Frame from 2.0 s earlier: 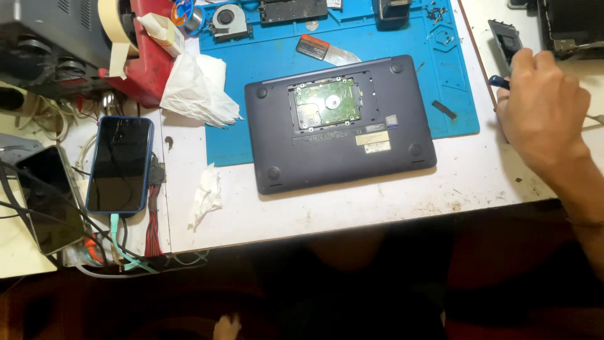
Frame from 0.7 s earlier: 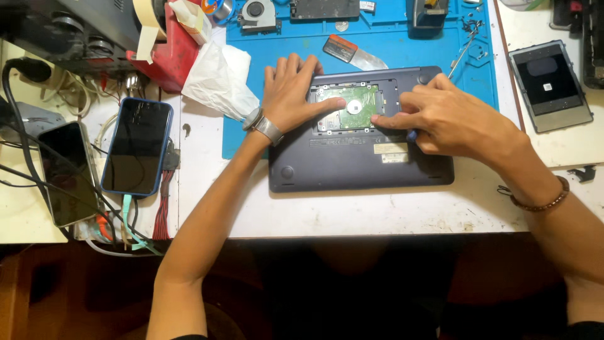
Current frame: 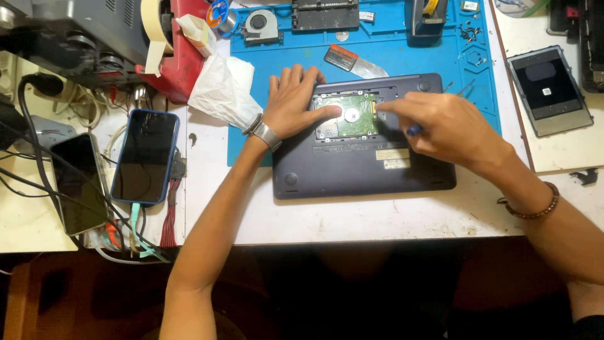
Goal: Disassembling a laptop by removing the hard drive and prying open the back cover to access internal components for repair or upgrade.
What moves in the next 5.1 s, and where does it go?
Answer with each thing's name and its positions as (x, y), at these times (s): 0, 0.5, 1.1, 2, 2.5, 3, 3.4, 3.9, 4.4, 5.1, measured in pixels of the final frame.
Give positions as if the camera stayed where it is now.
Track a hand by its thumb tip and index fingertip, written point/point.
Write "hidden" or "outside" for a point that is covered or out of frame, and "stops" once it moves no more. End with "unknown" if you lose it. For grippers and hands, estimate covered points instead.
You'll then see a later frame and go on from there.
hard drive with green circuit board: (345, 115) (348, 114) (348, 114) (348, 113) (348, 113) (349, 114) (349, 113) (348, 114) (354, 111) (361, 94)
blue-handled screwdriver: (420, 123) (407, 87) (430, 131) (422, 141) (422, 142) (443, 143) (489, 106) (467, 112) (461, 111) (461, 123)
left hand: (342, 111)/(318, 88) (326, 110)/(327, 86) (327, 111)/(328, 84) (330, 113)/(338, 87) (330, 114)/(341, 91) (330, 110)/(341, 92) (328, 110)/(341, 96) (327, 109)/(342, 97) (353, 139)/(351, 96) (359, 103)/(356, 107)
right hand: (409, 129)/(374, 110) (392, 98)/(380, 95) (391, 98)/(375, 94) (395, 95)/(380, 94) (398, 92)/(382, 93) (447, 52)/(415, 80) (599, 45)/(528, 101) (563, 53)/(505, 107) (538, 58)/(500, 108) (490, 36)/(490, 80)

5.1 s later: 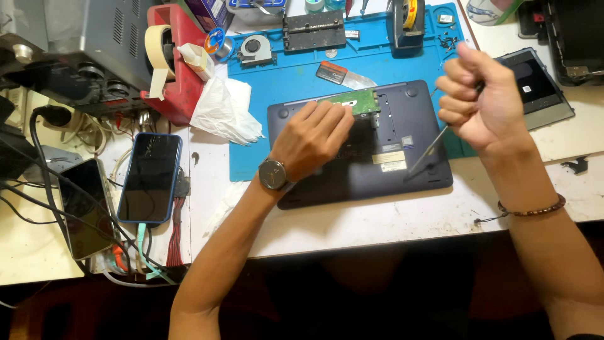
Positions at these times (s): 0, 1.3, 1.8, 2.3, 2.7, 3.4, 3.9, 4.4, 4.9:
hard drive with green circuit board: (351, 104) (527, 100) (517, 101) stops
blue-handled screwdriver: (447, 125) (580, 175) (530, 116) (459, 32) (446, 41) (446, 39) (446, 37) (445, 33) (459, 25)
left hand: (351, 113)/(348, 117) (270, 95)/(284, 89) (253, 94)/(267, 82) (255, 99)/(267, 90) (264, 105)/(273, 99) (268, 105)/(273, 100) (364, 86)/(366, 91) (384, 97)/(401, 89) (382, 99)/(401, 88)
right hand: (463, 44)/(469, 83) (582, 110)/(574, 90) unknown

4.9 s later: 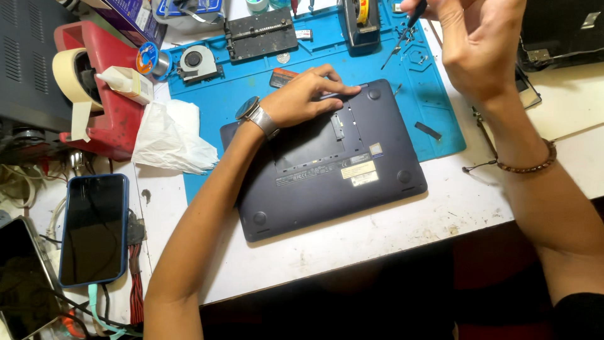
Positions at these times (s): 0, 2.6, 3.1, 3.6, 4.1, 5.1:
blue-handled screwdriver: (410, 25) hidden hidden hidden (194, 103) (185, 107)
left hand: (342, 104)/(360, 89) (341, 105)/(359, 90) (295, 85)/(307, 74) (209, 111)/(221, 109) (212, 135)/(219, 129) (213, 136)/(219, 129)

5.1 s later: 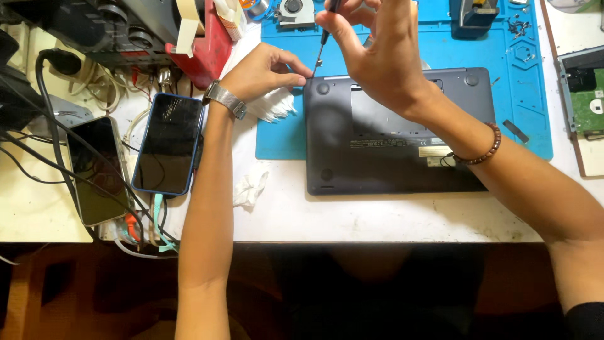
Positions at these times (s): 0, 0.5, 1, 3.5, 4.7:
blue-handled screwdriver: (326, 33) (312, 33) (310, 26) (364, 59) (322, 184)
left hand: (306, 83)/(312, 78) (306, 85)/(310, 78) (307, 84)/(311, 80) (303, 58)/(289, 56) (320, 73)/(309, 70)
right hand: (325, 13)/outside (311, 12)/outside (296, 3)/(291, 0) (385, 32)/(396, 23) (325, 184)/(345, 172)

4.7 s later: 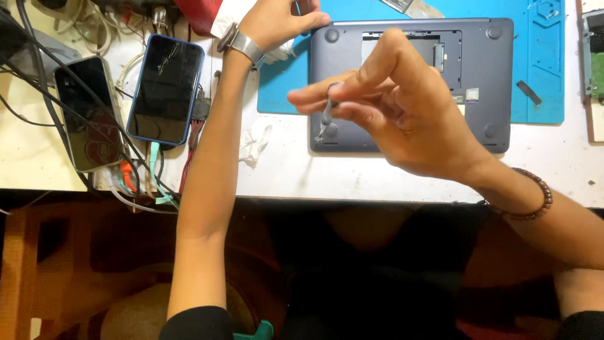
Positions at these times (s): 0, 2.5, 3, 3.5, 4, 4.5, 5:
blue-handled screwdriver: (327, 113) outside (465, 48) (432, 112) (421, 122) (403, 120) (412, 119)
left hand: (326, 20)/(314, 17) (320, 6)/(319, 3) outside/(305, 1) unknown
right hand: (330, 116)/(354, 98) outside (486, 23)/outside (427, 116)/(480, 97) (406, 139)/(449, 118) (402, 126)/(435, 119) (414, 128)/(449, 107)

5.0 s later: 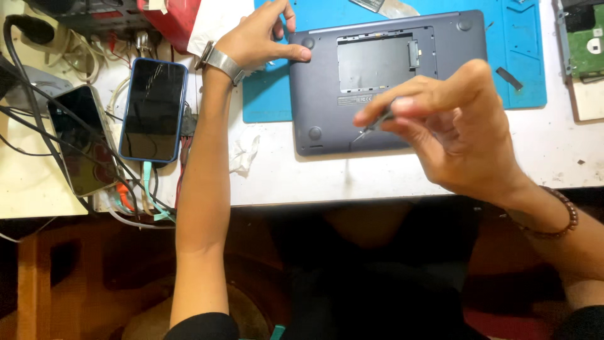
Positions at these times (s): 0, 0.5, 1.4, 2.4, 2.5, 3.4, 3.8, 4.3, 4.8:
blue-handled screwdriver: (379, 122) (534, 104) (517, 117) (522, 108) (529, 105) (522, 113) (514, 116) (597, 101) (583, 113)
right hand: (384, 129)/(409, 108) (553, 86)/(579, 74) (504, 110)/(589, 100) (543, 92)/outside (571, 76)/outside (546, 103)/(588, 91) (537, 117)/(584, 102) outside (603, 98)/outside

